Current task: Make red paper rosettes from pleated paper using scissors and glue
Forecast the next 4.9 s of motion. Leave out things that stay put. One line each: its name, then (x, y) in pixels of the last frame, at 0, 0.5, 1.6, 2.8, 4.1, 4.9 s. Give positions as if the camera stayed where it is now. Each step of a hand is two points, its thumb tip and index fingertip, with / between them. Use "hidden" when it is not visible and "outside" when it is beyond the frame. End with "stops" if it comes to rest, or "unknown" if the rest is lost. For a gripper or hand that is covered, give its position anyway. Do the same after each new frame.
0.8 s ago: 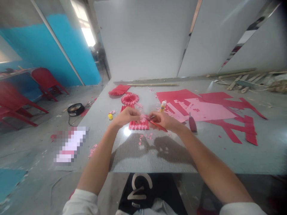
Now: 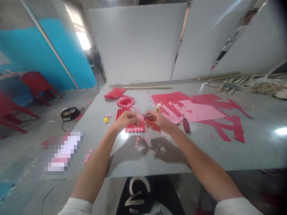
red-handled scissors: (152, 124) (151, 123) (150, 123) (150, 122) (150, 117) (150, 118)
left hand: (142, 119)/(141, 122) (142, 119)/(143, 123) (141, 118)/(138, 123) (139, 114)/(136, 120) (142, 118)/(139, 121) (142, 118)/(137, 122)
right hand: (144, 124)/(146, 120) (144, 123)/(147, 119) (143, 123)/(146, 120) (143, 121)/(145, 119) (145, 116)/(148, 112) (143, 116)/(147, 112)

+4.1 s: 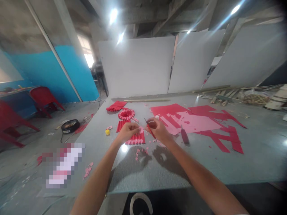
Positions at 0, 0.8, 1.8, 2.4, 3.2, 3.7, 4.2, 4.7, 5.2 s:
red-handled scissors: (150, 129) (149, 130) (149, 130) (147, 134) stops
small pink paper piece: (141, 129) (140, 128) (135, 121) (138, 124) stops
left hand: (142, 129)/(139, 133) (142, 130)/(138, 134) (137, 122)/(135, 119) (140, 123)/(139, 121) (141, 124)/(139, 124) (141, 125)/(139, 124) stops
right hand: (145, 128)/(147, 124) (143, 127)/(147, 124) (143, 127)/(146, 126) (140, 131)/(143, 128) (140, 130)/(144, 128) (141, 132)/(143, 129) stops

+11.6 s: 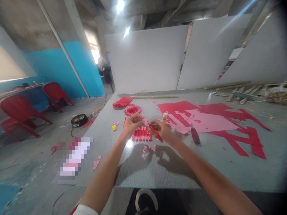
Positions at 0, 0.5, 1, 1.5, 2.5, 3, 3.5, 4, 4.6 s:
left hand: (145, 121)/(144, 119) (146, 122)/(147, 120) (145, 123)/(146, 121) (149, 125)/(147, 122) (149, 124)/(149, 128) (149, 123)/(148, 127) (149, 123)/(147, 123) stops

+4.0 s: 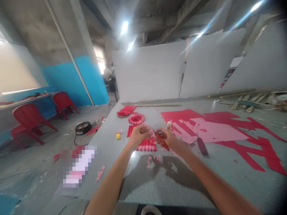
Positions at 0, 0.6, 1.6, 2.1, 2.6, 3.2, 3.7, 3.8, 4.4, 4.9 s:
left hand: (154, 132)/(151, 131) (153, 132)/(151, 132) (153, 133)/(151, 133) (154, 134)/(150, 134) (154, 132)/(152, 133) (155, 132)/(154, 137) (153, 131)/(152, 135) (153, 131)/(152, 136) (153, 137)/(152, 140) (151, 135)/(149, 140)
right hand: (155, 136)/(156, 137) (155, 139)/(157, 136) (155, 139)/(157, 137) (155, 139)/(157, 138) (155, 137)/(158, 135) (153, 139)/(156, 136) (155, 140)/(157, 136) (155, 140)/(157, 137) (155, 143)/(157, 141) (155, 144)/(156, 142)

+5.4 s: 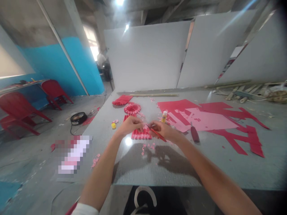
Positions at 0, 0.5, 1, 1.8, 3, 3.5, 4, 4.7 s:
left hand: (145, 125)/(143, 130) (148, 124)/(145, 130) (149, 124)/(149, 130) (149, 124)/(149, 130) (149, 124)/(147, 130) (148, 122)/(146, 128) (149, 123)/(147, 128) (148, 121)/(146, 125)
right hand: (149, 133)/(150, 130) (149, 131)/(150, 128) stops

